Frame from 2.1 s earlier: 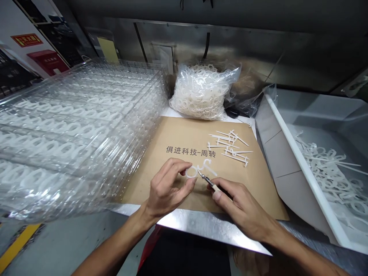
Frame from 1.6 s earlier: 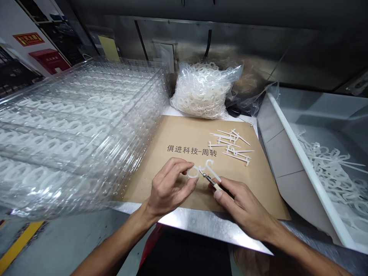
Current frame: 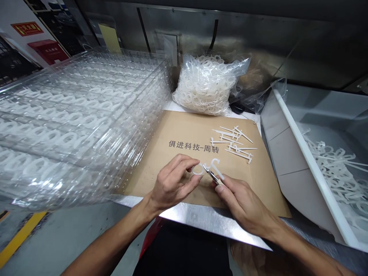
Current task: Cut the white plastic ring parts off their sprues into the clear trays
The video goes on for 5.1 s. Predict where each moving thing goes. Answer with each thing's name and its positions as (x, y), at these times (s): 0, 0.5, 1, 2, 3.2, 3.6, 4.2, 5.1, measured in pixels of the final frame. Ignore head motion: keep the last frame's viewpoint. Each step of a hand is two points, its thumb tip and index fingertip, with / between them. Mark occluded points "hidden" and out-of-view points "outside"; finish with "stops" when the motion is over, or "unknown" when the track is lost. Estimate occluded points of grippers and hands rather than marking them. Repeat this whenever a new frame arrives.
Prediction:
white plastic ring: (198, 168) (195, 166) (176, 194) (75, 70) hidden hidden hidden hidden
white plastic sprue: (216, 164) (215, 151) stops
white plastic ring: hidden hidden hidden hidden hidden hidden (287, 113) (170, 177)
white plastic ring: hidden hidden hidden hidden hidden hidden (285, 112) (186, 161)
white plastic sprue: hidden hidden hidden hidden hidden hidden (294, 115) (176, 165)
left hand: (198, 174)/(200, 163) (193, 169)/(196, 161) (175, 200)/(184, 188) (76, 77)/(85, 77) (343, 167)/(337, 163) (312, 170)/(309, 172) (300, 121)/(292, 119) (158, 178)/(171, 164)
right hand: (217, 183)/(221, 196) (220, 175)/(225, 194) (218, 184)/(213, 174) (215, 188)/(211, 174) (211, 185)/(217, 169) (214, 187)/(216, 178) (213, 187)/(217, 174) (214, 184)/(211, 170)

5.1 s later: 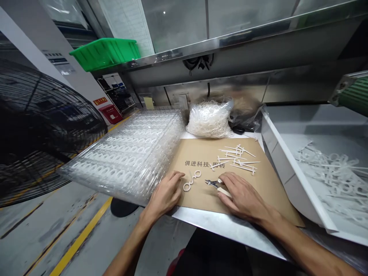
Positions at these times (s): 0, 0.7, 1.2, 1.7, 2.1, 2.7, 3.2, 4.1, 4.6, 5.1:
side cutters with cream handles: (219, 186) (221, 185) (219, 186) (219, 187) (220, 187) (219, 185) (219, 186) (219, 193) (219, 191) (217, 197)
white plastic ring: (187, 187) (198, 172) (201, 177) (202, 178) (203, 178) (205, 179) (204, 178) (167, 195) (117, 125) (134, 120)
white plastic ring: (198, 174) (216, 164) (221, 169) (223, 169) (225, 170) (227, 171) (248, 174) stops
white plastic sprue: (191, 178) (208, 168) (211, 173) (213, 174) (216, 175) (217, 175) (253, 169) stops
left hand: (178, 188)/(188, 177) (201, 174)/(200, 169) (202, 181)/(201, 172) (204, 181)/(202, 173) (204, 182)/(204, 173) (206, 183)/(205, 174) (205, 182)/(205, 174) (168, 201)/(170, 185) (121, 128)/(122, 124) (134, 124)/(138, 121)
right hand: (222, 192)/(218, 181) (221, 189)/(218, 194) (220, 189)/(222, 199) (219, 190)/(222, 200) (219, 190)/(225, 201) (219, 189)/(228, 203) (220, 188)/(227, 202) (222, 198)/(217, 190) (222, 197)/(217, 188) (220, 201)/(215, 193)

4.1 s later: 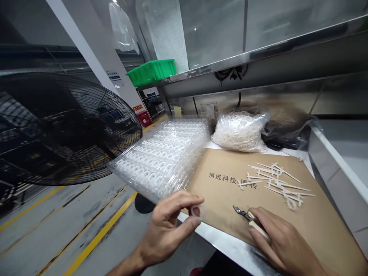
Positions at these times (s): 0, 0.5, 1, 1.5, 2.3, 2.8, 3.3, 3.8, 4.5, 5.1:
side cutters with cream handles: (251, 219) (251, 216) (248, 224) (242, 228) (240, 228) (243, 225) (245, 222) (255, 209) (251, 210) (252, 209)
white plastic ring: (198, 211) (154, 132) (167, 128) hidden hidden hidden hidden hidden hidden hidden
white plastic ring: (292, 204) (292, 204) (292, 204) (292, 204) (224, 185) (225, 187) (229, 194) (231, 189) (232, 195) (233, 196)
white plastic sprue: (299, 199) (299, 199) (299, 199) (266, 188) (229, 175) (232, 180) (241, 191) (246, 186) (246, 191) (248, 193)
left hand: (198, 217)/(202, 202) (156, 134)/(157, 131) (166, 131)/(170, 129) (293, 203)/(286, 191) (224, 187)/(229, 183) (226, 189)/(228, 188) (229, 197)/(230, 192) (231, 193)/(231, 187) (231, 198)/(229, 191) (232, 200)/(231, 192)
right hand: (255, 227)/(248, 215) (256, 226)/(248, 213) (253, 230)/(246, 218) (246, 243)/(246, 227) (247, 243)/(247, 229) (250, 237)/(248, 226) (250, 233)/(247, 222) (256, 213)/(257, 226) (253, 215)/(253, 225) (253, 214)/(257, 229)

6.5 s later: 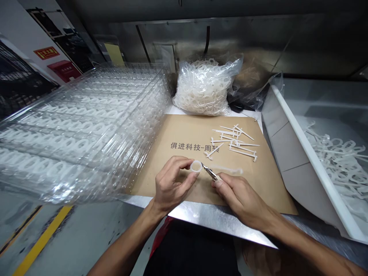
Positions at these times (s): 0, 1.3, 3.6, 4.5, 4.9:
side cutters with cream handles: (213, 176) (228, 170) (222, 174) (213, 177) (209, 177)
white plastic ring: (196, 166) (205, 177) hidden hidden hidden
left hand: (196, 171)/(194, 163) (204, 182)/(206, 174) unknown
right hand: (216, 180)/(224, 195) (218, 180)/(221, 173) (218, 180)/(217, 171) (212, 185)/(214, 171) (212, 187)/(214, 172)

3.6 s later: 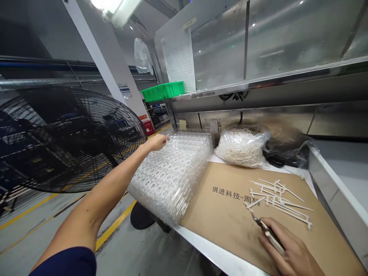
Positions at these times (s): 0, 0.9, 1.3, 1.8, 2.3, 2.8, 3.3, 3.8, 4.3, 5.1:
side cutters with cream handles: (266, 229) (256, 230) (251, 229) (251, 237) (256, 234) (260, 228) stops
white plastic ring: hidden hidden outside (244, 196) (228, 200) (232, 203) (236, 208) (238, 209) (239, 211) (239, 212)
white plastic ring: hidden hidden hidden (259, 208) (247, 211) (256, 202) (259, 203) (261, 204) (262, 205) (263, 207)
white plastic sprue: hidden hidden outside (252, 201) (237, 205) (244, 201) (249, 206) (252, 208) (254, 210) (255, 213)
right hand: (262, 236)/(259, 225) (256, 239)/(257, 225) (256, 241)/(257, 226) (257, 249)/(255, 237) (261, 242)/(255, 230) (261, 236)/(257, 237) (259, 231)/(256, 238) (259, 233)/(262, 246) (259, 231)/(266, 250) (259, 232)/(264, 249)

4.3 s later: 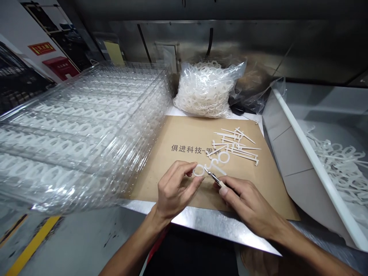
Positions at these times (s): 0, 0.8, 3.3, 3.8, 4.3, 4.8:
side cutters with cream handles: (219, 182) (218, 182) (213, 198) (205, 197) (203, 205) (206, 199)
white plastic ring: (199, 170) (199, 171) (62, 72) hidden hidden hidden
white plastic ring: (224, 157) (225, 159) (256, 169) (253, 144) (247, 147) (199, 155)
white plastic sprue: (214, 164) (216, 166) (269, 166) (245, 159) (225, 154) (208, 149)
left hand: (200, 175)/(198, 166) (200, 177)/(199, 167) (53, 79)/(69, 77) (243, 147)/(234, 141) (237, 152)/(235, 150) (197, 153)/(198, 152)
right hand: (219, 186)/(224, 199) (219, 186)/(222, 199) (216, 203)/(210, 193) (209, 211)/(209, 195) (207, 218)/(212, 201) (210, 210)/(210, 197)

